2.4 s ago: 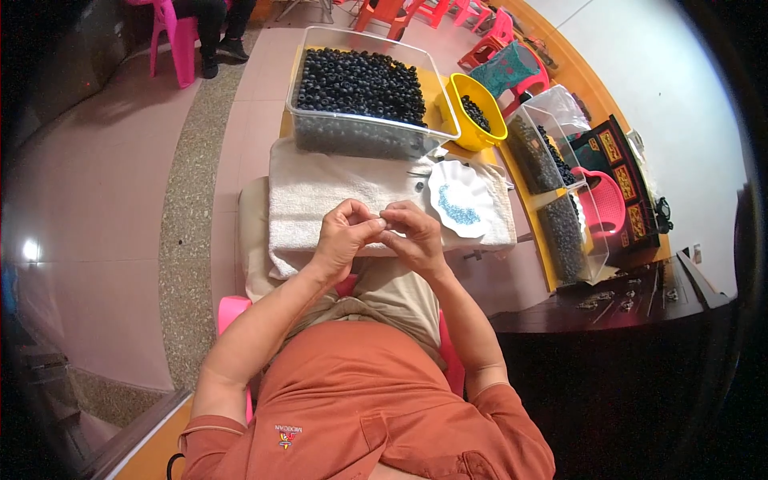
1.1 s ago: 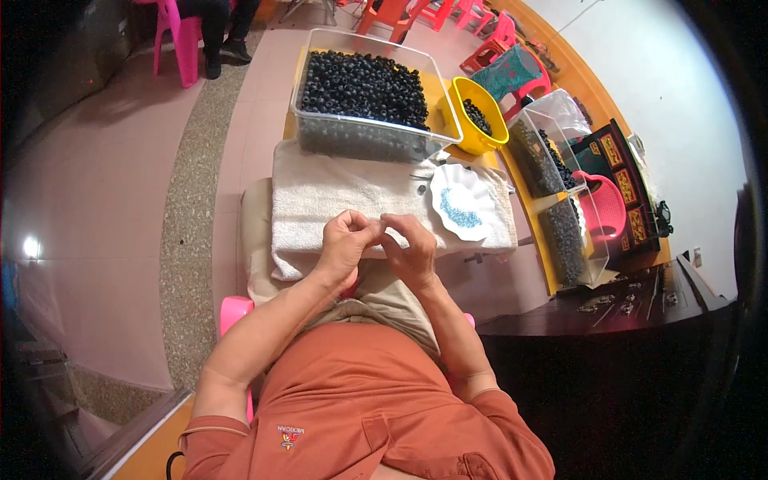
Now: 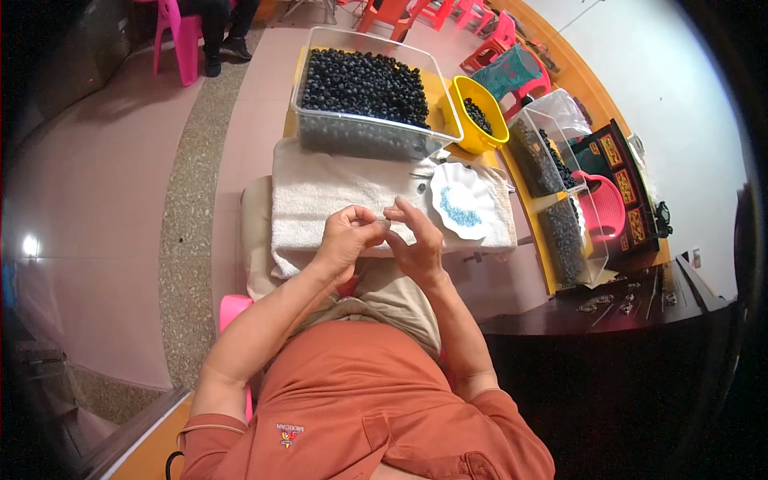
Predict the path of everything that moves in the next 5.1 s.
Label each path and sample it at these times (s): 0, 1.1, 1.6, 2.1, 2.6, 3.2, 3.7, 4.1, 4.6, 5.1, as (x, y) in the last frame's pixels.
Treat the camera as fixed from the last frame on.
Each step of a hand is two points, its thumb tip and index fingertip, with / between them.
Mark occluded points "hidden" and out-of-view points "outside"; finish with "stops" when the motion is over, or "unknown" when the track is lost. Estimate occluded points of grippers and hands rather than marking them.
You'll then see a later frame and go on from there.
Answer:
small black bead: (388, 224) (397, 228) stops
left hand: (382, 224)/(374, 221) (392, 231)/(391, 228) (394, 234)/(388, 229) (394, 235)/(388, 231) (394, 237)/(387, 232) (396, 239)/(389, 234) (389, 229)/(383, 227) stops
right hand: (387, 231)/(397, 203) (402, 234)/(399, 226) (405, 237)/(403, 231) (406, 239)/(405, 234) (405, 239)/(401, 235) (405, 239)/(402, 233) (398, 238)/(399, 224) (396, 238)/(397, 223) (396, 241)/(401, 217) (396, 241)/(399, 217)

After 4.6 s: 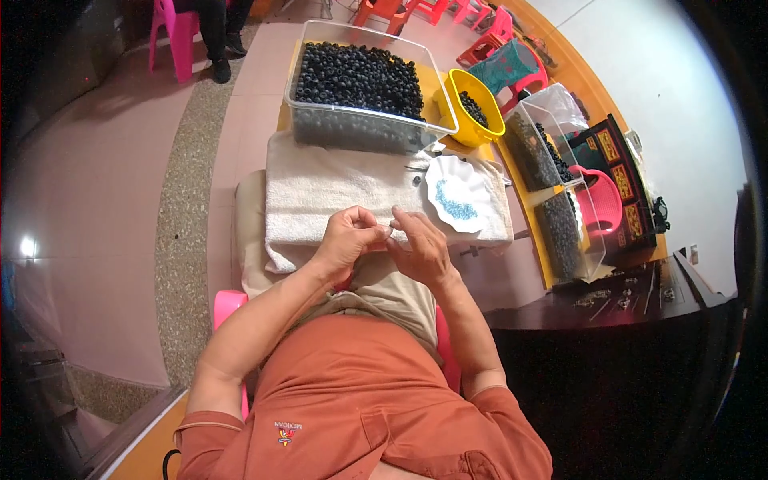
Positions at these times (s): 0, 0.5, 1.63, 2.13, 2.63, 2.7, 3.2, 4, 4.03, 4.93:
small black bead: (390, 228) (390, 227) hidden (395, 228) hidden hidden hidden (395, 235) (396, 234) (407, 239)
left hand: (383, 227)/(375, 226) (384, 225)/(373, 224) (391, 232)/(383, 230) (386, 225)/(378, 224) (388, 229)/(380, 227) (389, 229)/(380, 226) (391, 231)/(381, 226) (394, 235)/(386, 232) (394, 235)/(387, 231) (404, 242)/(397, 239)
right hand: (391, 234)/(396, 210) (391, 234)/(394, 210) (402, 237)/(398, 232) (403, 230)/(399, 220) (394, 239)/(395, 222) (394, 239)/(394, 221) (392, 238)/(393, 223) (396, 241)/(398, 227) (396, 241)/(399, 227) (405, 247)/(404, 236)

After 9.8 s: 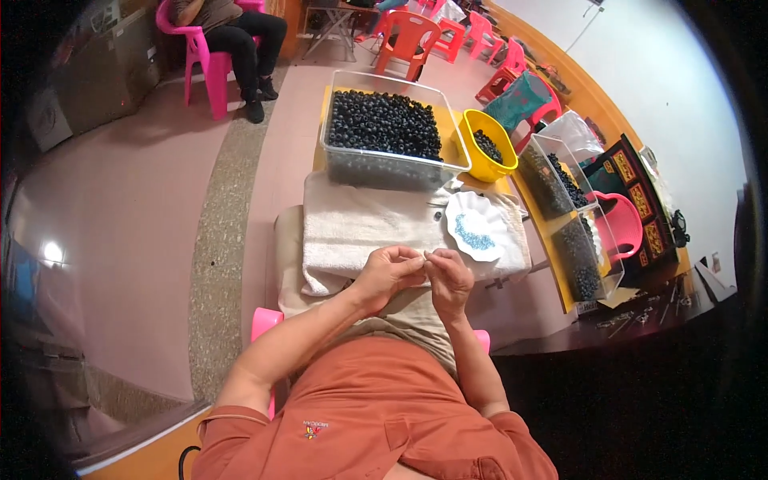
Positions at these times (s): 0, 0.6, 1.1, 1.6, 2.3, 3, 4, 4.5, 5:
right hand: (428, 264)/(429, 255) (418, 272)/(422, 259) (412, 268)/(415, 254) (412, 266)/(421, 251) (420, 278)/(425, 257) (515, 169)/(521, 161) (435, 152)/(432, 144) (414, 170)/(406, 167) (407, 165)/(410, 165)

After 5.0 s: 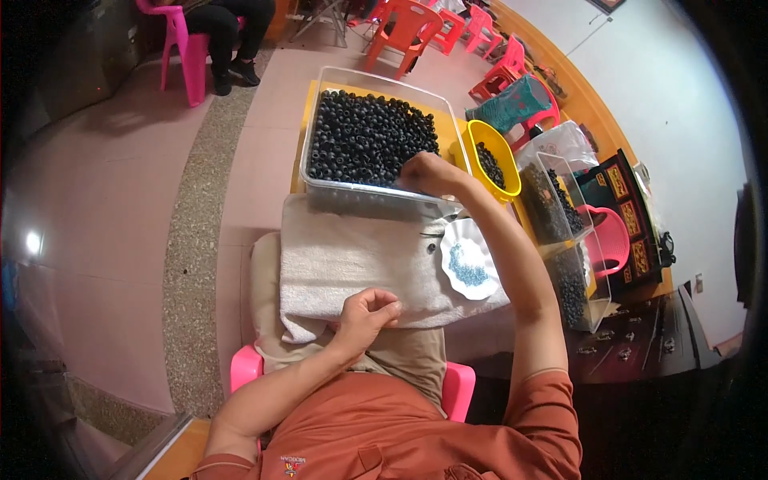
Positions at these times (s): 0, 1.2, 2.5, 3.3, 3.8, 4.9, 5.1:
small black bead: hidden (391, 281) (421, 178) hidden hidden hidden hidden
left hand: (398, 305)/(396, 302) (380, 278)/(385, 280) (384, 285)/(381, 283) (389, 290)/(387, 290) (387, 291)/(386, 290) unknown
right hand: (400, 185)/(404, 185) (396, 287)/(395, 274) (429, 182)/(425, 175) (405, 188)/(399, 185) (403, 193)/(403, 185) (396, 190)/(399, 188) (397, 191)/(395, 186)

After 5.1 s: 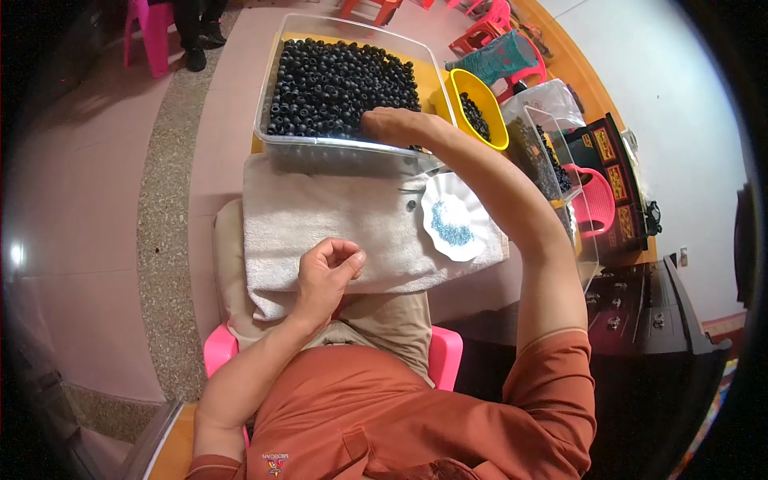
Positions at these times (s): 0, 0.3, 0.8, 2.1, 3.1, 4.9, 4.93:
small black bead: (410, 205) (410, 205) (410, 205) (393, 223) (362, 247) (376, 267) (376, 267)
left hand: (362, 255)/(358, 251) (361, 258)/(357, 253) (368, 263)/(363, 253) (390, 228)/(390, 221) (357, 246)/(357, 241) (366, 263)/(364, 254) (365, 263)/(364, 255)
right hand: (372, 144)/(370, 139) (381, 141)/(368, 132) (384, 125)/(367, 111) (451, 172)/(444, 163) (391, 244)/(387, 237) (373, 272)/(375, 256) (373, 273)/(375, 257)

